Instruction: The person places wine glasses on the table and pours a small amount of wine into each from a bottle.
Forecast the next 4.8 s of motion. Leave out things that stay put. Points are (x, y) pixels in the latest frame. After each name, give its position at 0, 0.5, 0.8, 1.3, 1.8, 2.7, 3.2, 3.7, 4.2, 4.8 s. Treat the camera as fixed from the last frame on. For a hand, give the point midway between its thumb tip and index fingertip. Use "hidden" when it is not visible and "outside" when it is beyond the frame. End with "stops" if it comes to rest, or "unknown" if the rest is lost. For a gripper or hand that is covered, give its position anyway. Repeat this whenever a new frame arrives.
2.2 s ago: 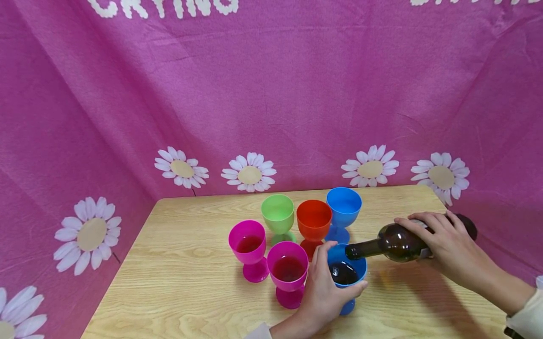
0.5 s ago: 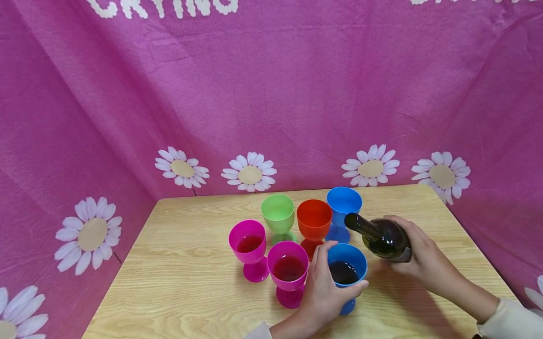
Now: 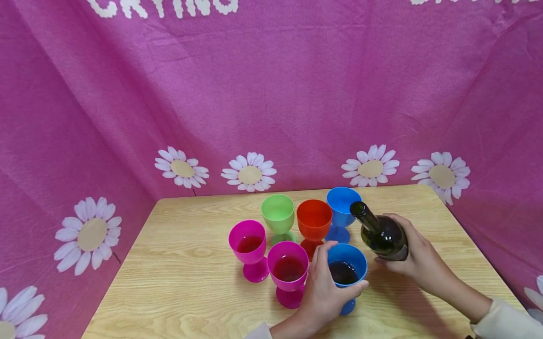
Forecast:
dark green glass wine bottle: (386, 238) (386, 238) (385, 239) (386, 239) (389, 240) (406, 241) stops
left hand: (351, 255) (352, 255) (352, 255) (352, 255) (352, 255) (352, 255) (352, 254) (355, 251) (361, 243) (341, 197)
right hand: (378, 234) (378, 232) (378, 231) (380, 232) (383, 232) (397, 232) stops

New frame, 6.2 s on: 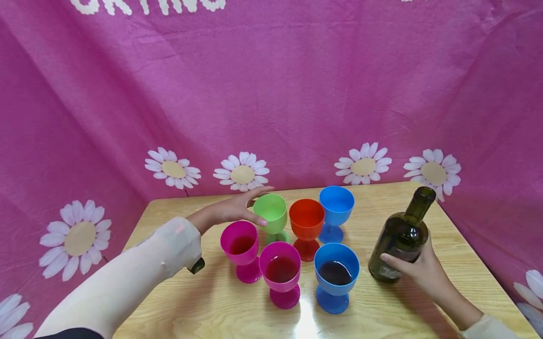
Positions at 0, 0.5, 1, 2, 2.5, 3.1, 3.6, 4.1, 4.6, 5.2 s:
dark green glass wine bottle: (401, 240) (401, 240) (402, 240) (391, 231) (384, 219) (372, 208) (360, 202) (355, 197) (351, 197) (348, 198)
right hand: (392, 232) (392, 232) (391, 233) (384, 223) (376, 214) (364, 206) (354, 201) (351, 196) (346, 197) (344, 198)

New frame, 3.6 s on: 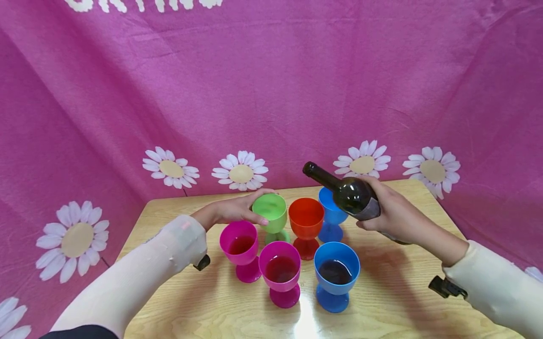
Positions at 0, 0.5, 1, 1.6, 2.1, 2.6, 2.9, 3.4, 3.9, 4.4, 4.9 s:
dark green glass wine bottle: (360, 201) (354, 196) (350, 196) (347, 197) (345, 197) (346, 200) stops
right hand: (354, 200) (351, 195) (345, 196) (343, 197) (343, 197) (344, 200) stops

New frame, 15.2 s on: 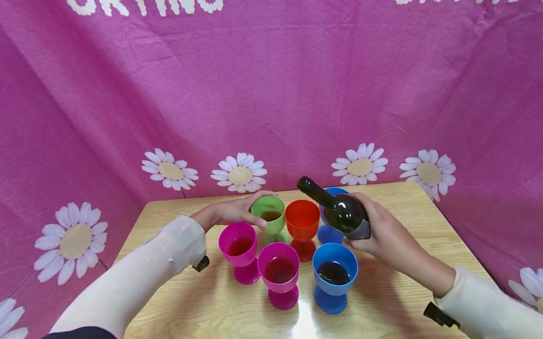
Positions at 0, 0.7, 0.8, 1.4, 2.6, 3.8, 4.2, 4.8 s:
dark green glass wine bottle: (350, 217) (362, 228) (364, 231) (370, 237) (384, 243) stops
left hand: (275, 208) (276, 209) (275, 208) (275, 208) (275, 209) (275, 206) (283, 199) (303, 199)
right hand: (347, 217) (358, 223) (359, 225) (365, 229) (379, 235) stops

